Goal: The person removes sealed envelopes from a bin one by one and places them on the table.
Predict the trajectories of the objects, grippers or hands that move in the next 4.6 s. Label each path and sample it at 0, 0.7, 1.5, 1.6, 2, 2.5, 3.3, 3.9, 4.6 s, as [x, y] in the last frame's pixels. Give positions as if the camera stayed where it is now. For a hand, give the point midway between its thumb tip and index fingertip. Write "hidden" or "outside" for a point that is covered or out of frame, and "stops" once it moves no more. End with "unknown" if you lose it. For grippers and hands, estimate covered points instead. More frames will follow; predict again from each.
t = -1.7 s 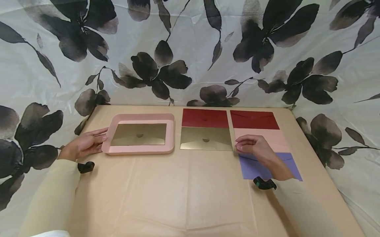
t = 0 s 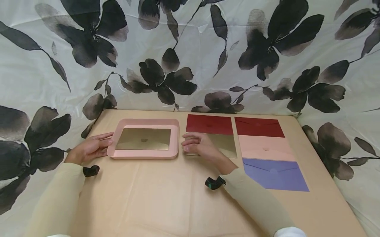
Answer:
gold envelope: [144, 139] [144, 139] [142, 133] [141, 132] [141, 132] [142, 133] [153, 128] [169, 129] [185, 140]
right hand: [182, 143] [165, 129] [161, 127] [158, 125] [159, 127] [158, 127] [175, 124] [194, 125] [211, 135]

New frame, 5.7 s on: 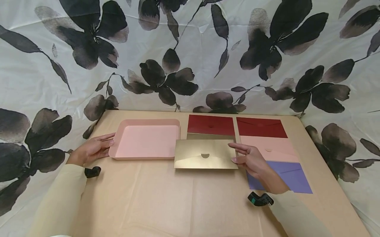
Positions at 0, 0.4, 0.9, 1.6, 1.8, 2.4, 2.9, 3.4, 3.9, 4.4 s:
gold envelope: [205, 154] [207, 157] [210, 162] [211, 167] [212, 168] [212, 171] stops
right hand: [230, 152] [232, 156] [234, 160] [235, 165] [235, 166] [236, 170] stops

